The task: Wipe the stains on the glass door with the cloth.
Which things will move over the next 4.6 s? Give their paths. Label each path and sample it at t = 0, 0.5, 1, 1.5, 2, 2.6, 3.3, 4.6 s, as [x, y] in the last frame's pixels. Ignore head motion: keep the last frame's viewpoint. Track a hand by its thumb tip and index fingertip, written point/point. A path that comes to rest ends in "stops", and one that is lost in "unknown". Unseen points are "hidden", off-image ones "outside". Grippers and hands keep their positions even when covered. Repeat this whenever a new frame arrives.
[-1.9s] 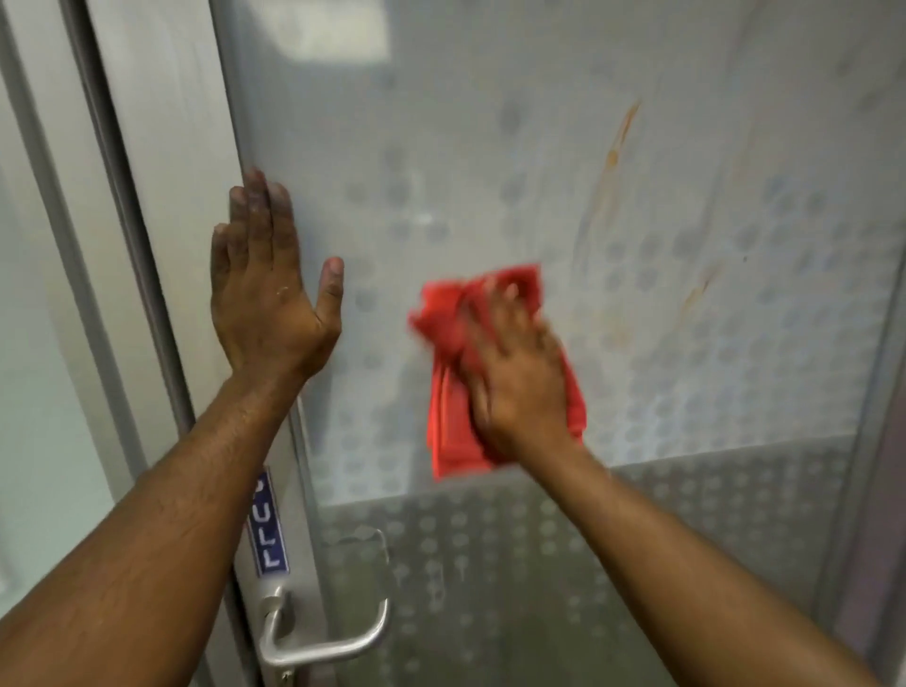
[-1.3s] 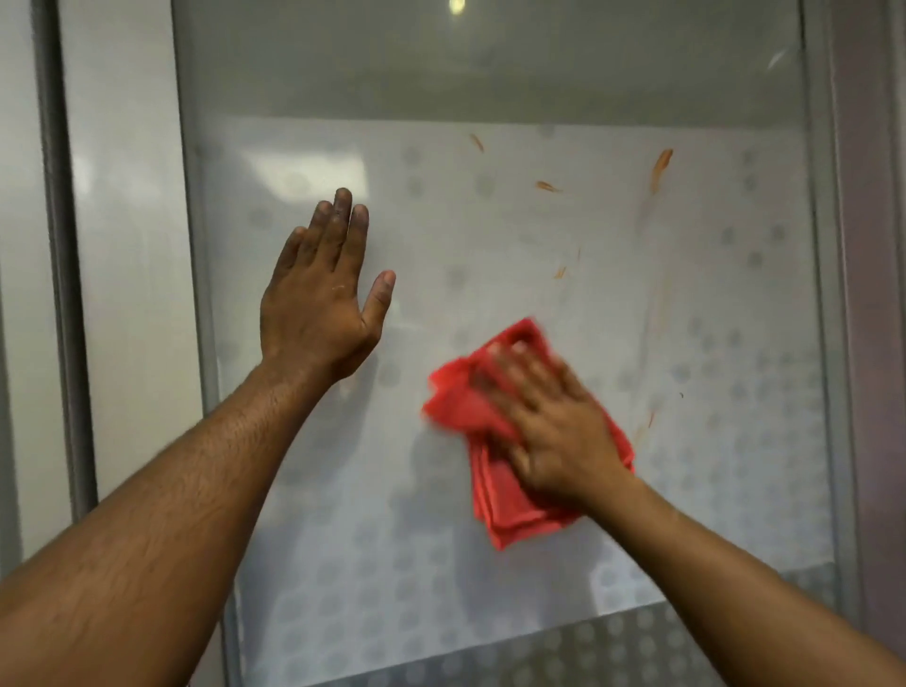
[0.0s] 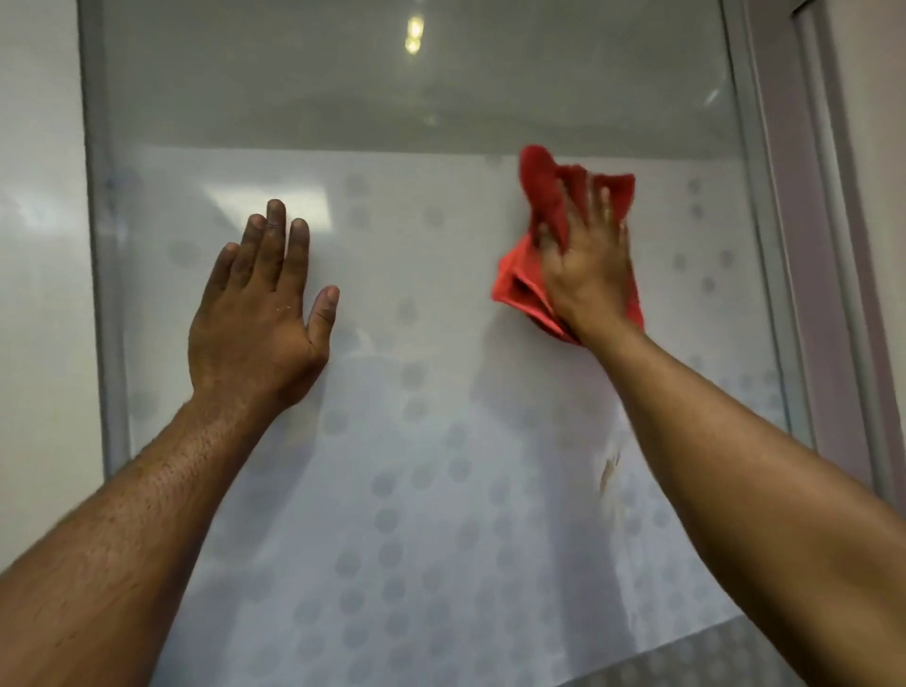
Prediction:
red cloth: [569, 248] [608, 193] [709, 213] [725, 241] [745, 332] [704, 481] [689, 439] outside
left hand: [326, 286]/[287, 214] [428, 280]/[386, 209] [502, 295]/[453, 226] [529, 311]/[479, 241] [544, 338]/[500, 274] [546, 382]/[518, 323] [468, 419]/[448, 356] [213, 603]/[176, 531]
right hand: [525, 235]/[537, 182] [589, 171]/[603, 127] [680, 195]/[692, 151] [704, 225]/[718, 183] [708, 334]/[715, 286] [690, 494]/[674, 426] [658, 445]/[649, 380] outside

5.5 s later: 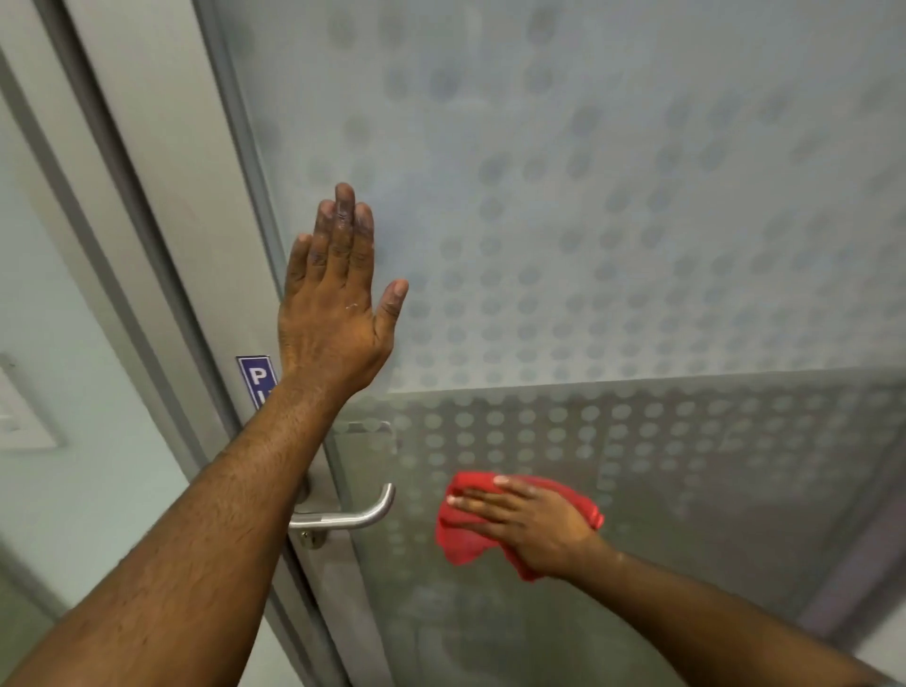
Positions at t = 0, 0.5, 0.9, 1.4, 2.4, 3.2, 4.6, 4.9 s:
red cloth: [515, 524] [571, 429] [834, 320] [819, 445] outside [692, 143] [626, 233] [613, 262]
left hand: [393, 273]/[348, 203] [530, 258]/[503, 185] [644, 275]/[645, 198] [721, 281]/[729, 207] [746, 289]/[757, 212] [696, 86]/[620, 28] [588, 194]/[572, 185] [557, 242]/[538, 207]
right hand: [518, 543]/[459, 506] [568, 448]/[544, 401] [758, 325]/[826, 256] [802, 435]/[862, 396] outside [626, 151]/[681, 36] [716, 177]/[753, 182] [716, 212]/[739, 245]

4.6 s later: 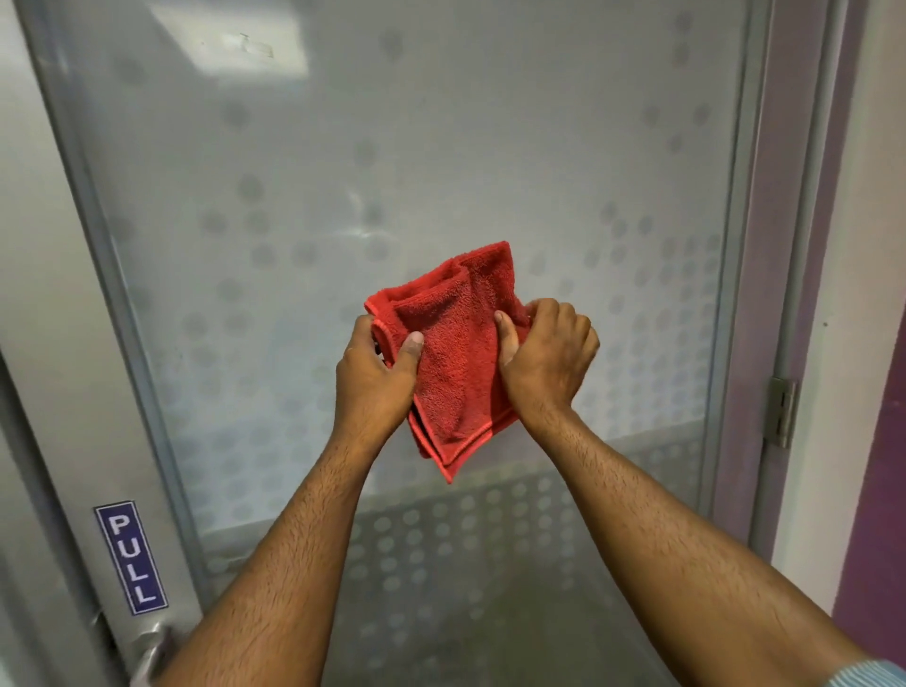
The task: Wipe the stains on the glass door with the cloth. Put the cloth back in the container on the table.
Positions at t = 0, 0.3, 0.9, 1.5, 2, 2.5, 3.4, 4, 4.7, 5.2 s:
red cloth: [452, 354] [445, 376] [463, 660] outside outside outside hidden hidden hidden hidden
left hand: [415, 331]/[404, 325] [398, 366]/[380, 342] [407, 638]/[360, 605] outside outside outside unknown
right hand: [505, 312]/[532, 312] [509, 335]/[529, 356] [502, 580]/[526, 593] [523, 686]/[525, 668] outside outside unknown

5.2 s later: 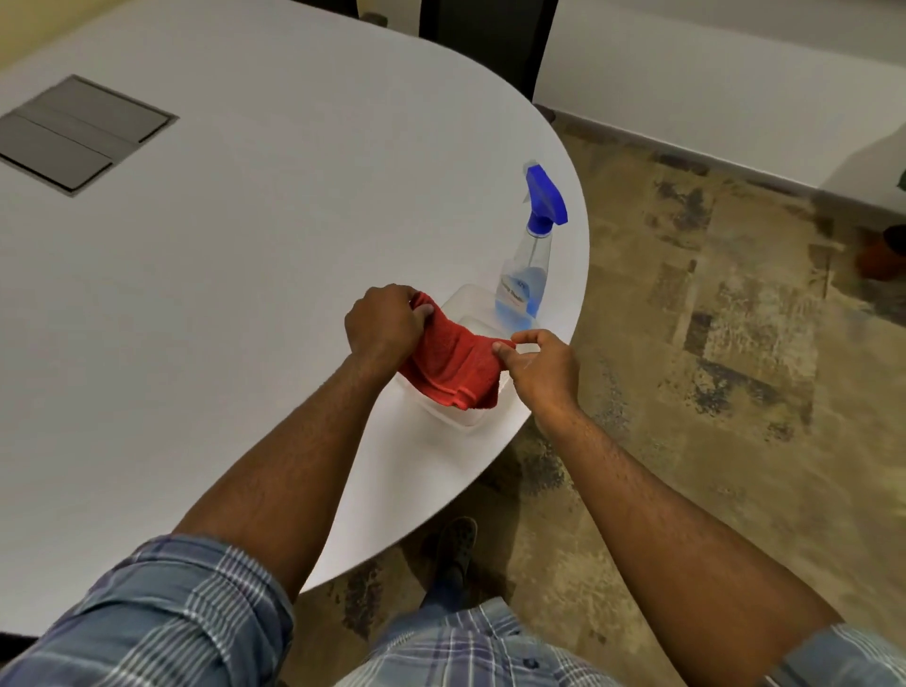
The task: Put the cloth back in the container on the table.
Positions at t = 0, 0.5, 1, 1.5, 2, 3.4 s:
red cloth: [452, 360] [459, 384] [464, 386] [461, 377] stops
spray bottle with blue trigger head: [529, 252] [529, 252] [529, 252] [529, 252] [532, 251] [499, 283]
left hand: [428, 298]/[414, 299] [448, 334]/[437, 335] [460, 365]/[424, 337] [478, 416]/[417, 339] [478, 409]/[417, 337] [479, 405]/[418, 332]
right hand: [495, 343]/[512, 338] [480, 374]/[492, 366] [502, 357]/[514, 355] [522, 304]/[557, 285] [514, 250]/[541, 236] [483, 284]/[506, 266]

